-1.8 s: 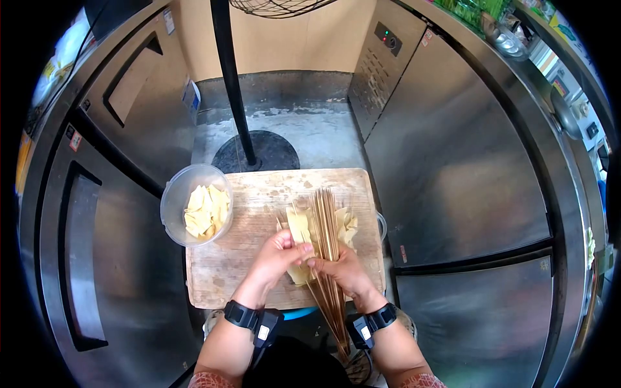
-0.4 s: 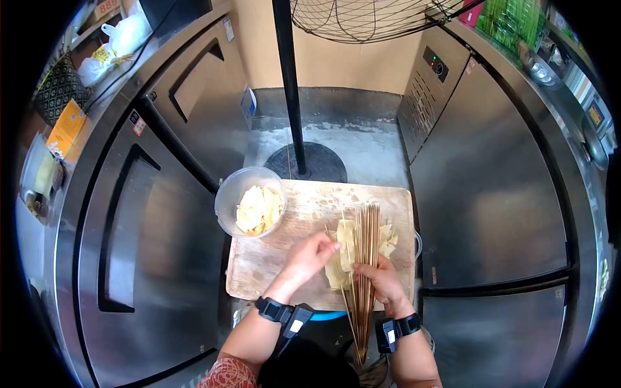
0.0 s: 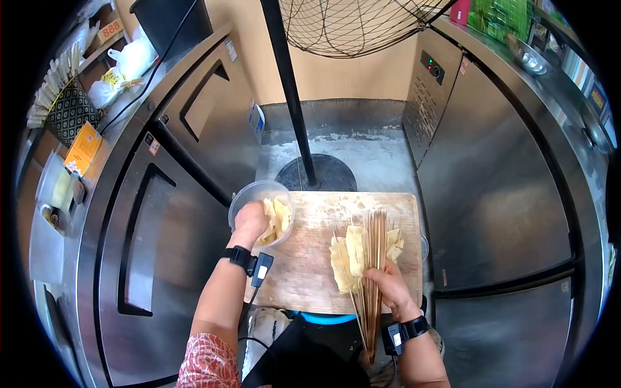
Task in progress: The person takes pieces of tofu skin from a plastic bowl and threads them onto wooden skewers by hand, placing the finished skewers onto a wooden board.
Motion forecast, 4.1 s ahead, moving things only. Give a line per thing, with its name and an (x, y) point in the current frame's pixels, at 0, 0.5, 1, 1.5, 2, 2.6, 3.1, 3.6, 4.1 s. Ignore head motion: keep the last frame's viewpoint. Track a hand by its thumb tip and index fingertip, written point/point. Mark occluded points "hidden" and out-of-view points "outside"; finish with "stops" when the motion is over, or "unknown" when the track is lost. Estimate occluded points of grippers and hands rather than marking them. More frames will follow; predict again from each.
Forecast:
piece of tofu skin: (355, 250) (355, 250) (365, 248) (361, 248) (354, 256) (347, 257) stops
piece of tofu skin: hidden (260, 211) (327, 246) (322, 229) (339, 226) (334, 219) (337, 219) (333, 225) (343, 229)
left hand: (265, 216)/(261, 211) (260, 209)/(260, 215) (317, 239)/(319, 240) (308, 223)/(318, 229) (335, 228)/(338, 221) (332, 221)/(334, 211) (338, 224)/(340, 216) (329, 221)/(323, 214) (338, 225)/(337, 215)
right hand: (366, 270)/(363, 262) (366, 270)/(366, 262) (375, 267)/(373, 260) (368, 265)/(368, 261) (360, 268)/(361, 261) (354, 274)/(356, 271) (352, 274)/(355, 269) (350, 275)/(353, 271) (353, 271)/(357, 266)

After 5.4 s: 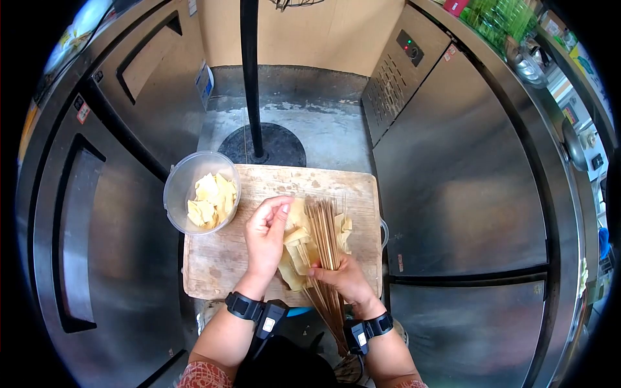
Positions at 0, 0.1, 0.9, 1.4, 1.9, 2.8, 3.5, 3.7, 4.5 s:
bundle of wooden skewers: (329, 272) (330, 272) (340, 267) (334, 267) (339, 268) (337, 271) (367, 279) (357, 281) (352, 282)
piece of tofu skin: (297, 221) (298, 222) (321, 225) (316, 231) (315, 230) (311, 238) (341, 245) (331, 247) (326, 250)
piece of tofu skin: hidden hidden hidden hidden hidden hidden (207, 196) (203, 191) (294, 220)
left hand: (287, 206)/(289, 199) (288, 205)/(291, 200) (318, 251)/(314, 237) (322, 245)/(313, 240) (321, 245)/(319, 253) (202, 207)/(201, 205) (206, 200)/(201, 199) (198, 191)/(199, 190) (272, 229)/(280, 220)
right hand: (310, 271)/(314, 265) (311, 271)/(314, 264) (324, 254)/(327, 250) (320, 262)/(320, 250) (329, 256)/(328, 250) (330, 250)/(330, 244) (363, 254)/(361, 253) (350, 257)/(346, 253) (341, 266)/(338, 252)

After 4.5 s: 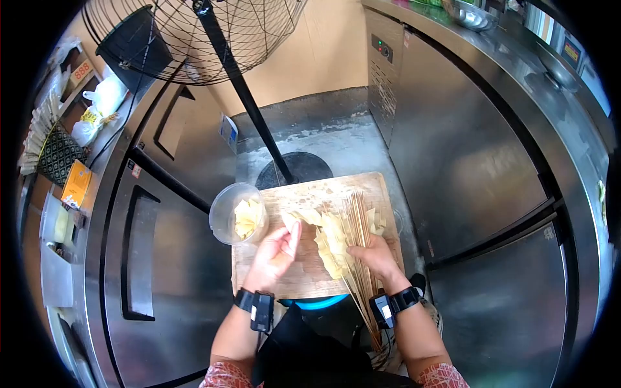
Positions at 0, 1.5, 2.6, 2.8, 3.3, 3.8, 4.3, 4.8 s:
bundle of wooden skewers: (362, 262) (345, 261) (344, 259) (344, 258) stops
piece of tofu skin: (303, 217) (310, 221) (311, 225) (310, 222) (307, 213) (309, 214) (320, 221) (307, 214)
left hand: (286, 226)/(293, 219) (308, 228)/(309, 222) (304, 211)/(305, 213) (318, 221)/(314, 221) (303, 210)/(300, 208) (304, 211)/(299, 210) (311, 218)/(311, 213) (303, 211)/(301, 205)
right hand: (348, 249)/(346, 239) (330, 253)/(331, 250) (330, 256)/(333, 253) (329, 256)/(332, 255) (329, 255)/(331, 252) (329, 252)/(331, 250) stops

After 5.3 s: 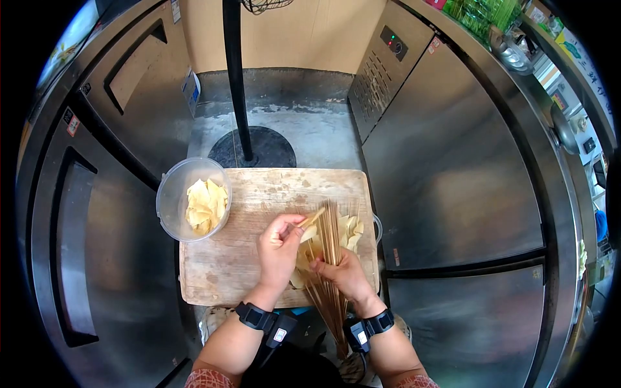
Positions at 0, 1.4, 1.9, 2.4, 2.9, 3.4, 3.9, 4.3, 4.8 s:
piece of tofu skin: (310, 225) (320, 226) (304, 224) (310, 227) (297, 222) (302, 230) (310, 235) (311, 231) (297, 235)
piece of tofu skin: hidden hidden hidden hidden hidden hidden (290, 221) (274, 213) (271, 206)
left hand: (302, 225)/(301, 222) (318, 250)/(314, 235) (313, 233)/(315, 234) (319, 242)/(320, 244) (307, 234)/(302, 235) (211, 209)/(207, 208) (271, 217)/(267, 209) (268, 204)/(269, 206) (270, 202)/(259, 192)
right hand: (313, 261)/(317, 259) (324, 251)/(325, 250) (313, 269)/(316, 250) (317, 267)/(326, 244) (314, 266)/(314, 252) (324, 262)/(324, 252) (321, 265)/(318, 253) (320, 261)/(320, 255) (309, 268)/(312, 264)

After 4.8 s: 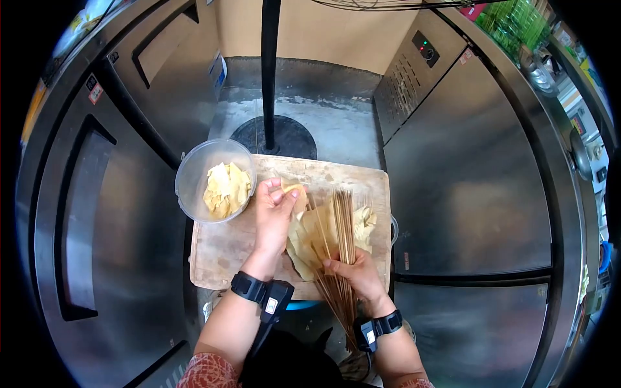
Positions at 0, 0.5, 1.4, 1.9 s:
piece of tofu skin: (296, 196) (299, 186) (306, 194) (310, 212)
left hand: (295, 191)/(285, 181) (301, 190)/(274, 154) (307, 195)/(304, 175) (317, 210)/(317, 204)

